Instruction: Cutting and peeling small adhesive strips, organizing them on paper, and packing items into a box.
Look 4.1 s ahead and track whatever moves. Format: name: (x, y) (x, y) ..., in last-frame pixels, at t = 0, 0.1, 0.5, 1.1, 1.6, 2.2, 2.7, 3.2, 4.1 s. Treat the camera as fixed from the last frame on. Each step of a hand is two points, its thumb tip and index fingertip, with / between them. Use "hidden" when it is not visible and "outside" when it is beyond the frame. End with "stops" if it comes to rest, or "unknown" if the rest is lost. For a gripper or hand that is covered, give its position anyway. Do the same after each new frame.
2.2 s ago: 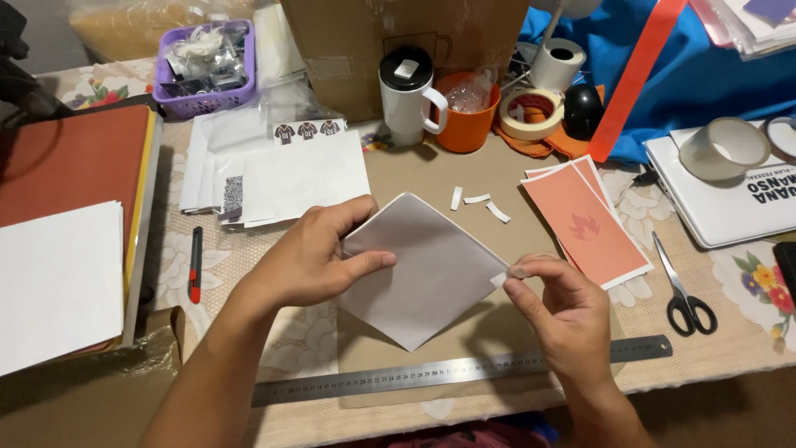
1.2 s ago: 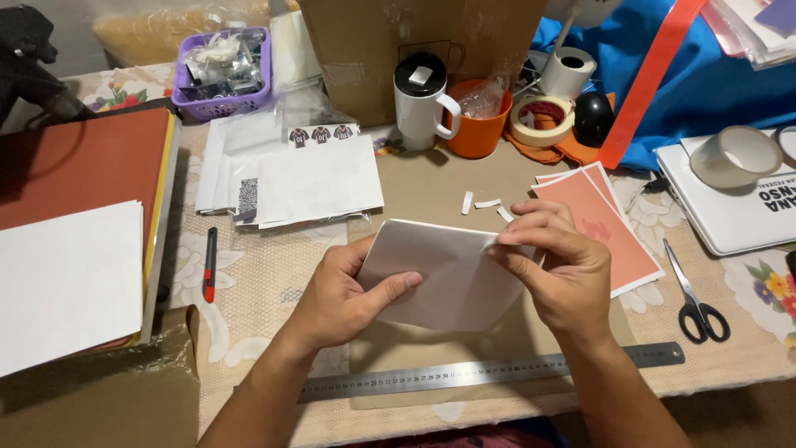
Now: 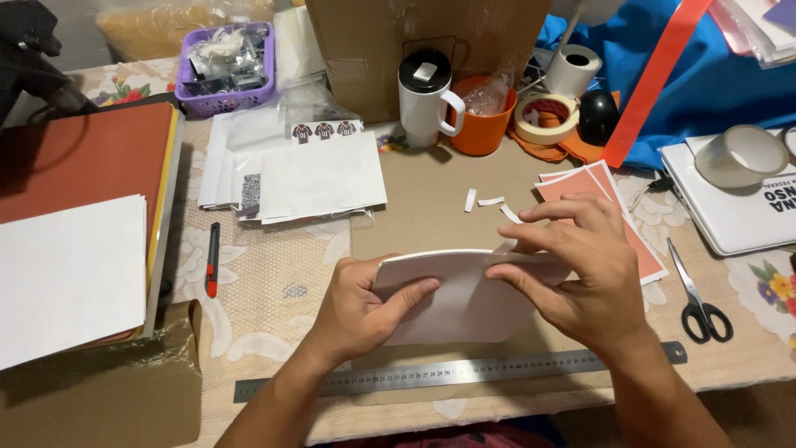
white paper-covered pad: (460, 294) (461, 294) (456, 294) (446, 301) (447, 310) (470, 239) (472, 241) (457, 256) (440, 255)
left hand: (436, 287)/(439, 276) (437, 288)/(438, 277) (434, 296)/(438, 279) (422, 307)/(439, 288) (430, 314)/(443, 293) (408, 297)/(417, 240) (393, 212)/(397, 187) (404, 239)/(403, 213) (409, 259)/(386, 211)
right hand: (487, 270)/(507, 233) (485, 269)/(503, 251) (486, 269)/(499, 263) (511, 267)/(518, 275) (490, 291)/(498, 286) (550, 216)/(540, 216) (558, 232)/(541, 233) (517, 285)/(514, 257) (496, 327)/(506, 268)

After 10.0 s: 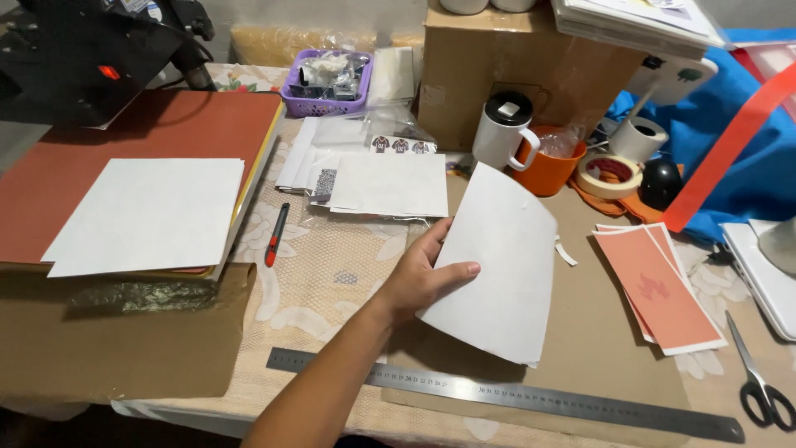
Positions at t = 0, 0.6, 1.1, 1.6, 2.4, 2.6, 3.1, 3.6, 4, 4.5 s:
white paper-covered pad: (495, 264) (510, 391) (410, 364) (397, 340) (423, 344) (411, 320) (388, 233) (186, 228) (170, 224) (187, 229)
left hand: (480, 269)/(477, 219) outside/(431, 365) (339, 384)/(335, 330) (335, 353)/(341, 323) (347, 368)/(337, 332) (335, 344)/(318, 313) (304, 245)/(285, 228) (105, 226)/(92, 227) (124, 235)/(102, 225) (149, 240)/(126, 242)

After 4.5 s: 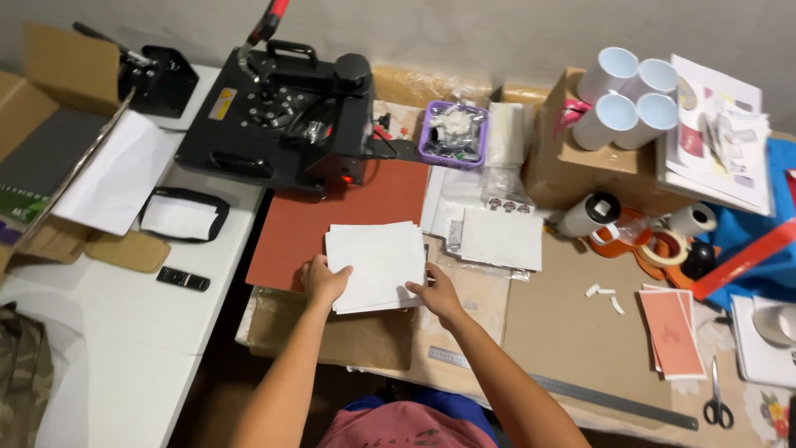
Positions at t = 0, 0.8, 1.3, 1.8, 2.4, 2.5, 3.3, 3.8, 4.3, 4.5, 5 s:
plastic sticker bags with white sheet: (498, 236) (498, 236) (498, 236) (498, 236) (498, 236) (498, 236) (482, 231) (483, 232) (493, 213) (511, 169) (495, 137)
left hand: (351, 269)/(328, 263) (339, 277)/(324, 264) (338, 269)/(327, 260) (350, 314)/(323, 259) (342, 304)/(328, 253) (343, 305)/(328, 256) (351, 295)/(318, 261) stops
right hand: (404, 283)/(426, 265) (406, 298)/(415, 270) (391, 321)/(421, 261) (391, 315)/(418, 270) (396, 299)/(417, 274) (434, 269)/(451, 257) (509, 236)/(513, 233) (506, 235)/(526, 241) (513, 225)/(518, 227) (544, 194)/(556, 194) (501, 154)/(501, 181)

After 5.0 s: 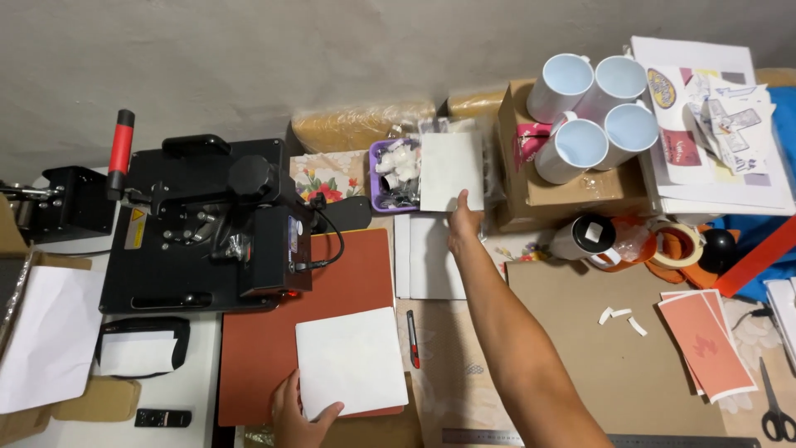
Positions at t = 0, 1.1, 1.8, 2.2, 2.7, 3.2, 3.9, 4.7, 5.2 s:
thick stack of white pads: (428, 258) (437, 260) (442, 273) (500, 323) outside outside outside outside outside
left hand: (340, 397)/(297, 374) (337, 396)/(298, 370) (337, 399)/(298, 374) (366, 394)/(332, 369) (411, 421)/(418, 385) outside outside outside outside
right hand: (465, 188)/(475, 210) (454, 264)/(478, 265) (456, 281)/(456, 270) (520, 329)/(513, 310) outside/(520, 424) outside outside outside outside

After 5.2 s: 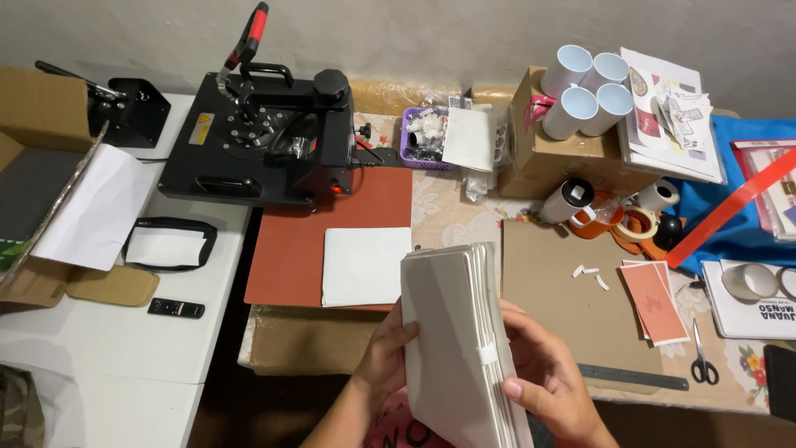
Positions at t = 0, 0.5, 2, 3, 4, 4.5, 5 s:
thick stack of white pads: (458, 346) (442, 359) (467, 336) (501, 340) (529, 263) (523, 265) (523, 265)
left hand: (416, 326)/(426, 292) (412, 338)/(425, 300) (419, 337)/(411, 295) (454, 317)/(476, 313) (511, 256)/(493, 247) (460, 297)/(450, 280) (343, 271)/(312, 269)
right hand: (511, 385)/(481, 315) (486, 384)/(472, 336) (512, 331)/(519, 323) (551, 343)/(545, 336) (554, 260)/(557, 257) (534, 274)/(558, 263) (410, 289)/(419, 277)

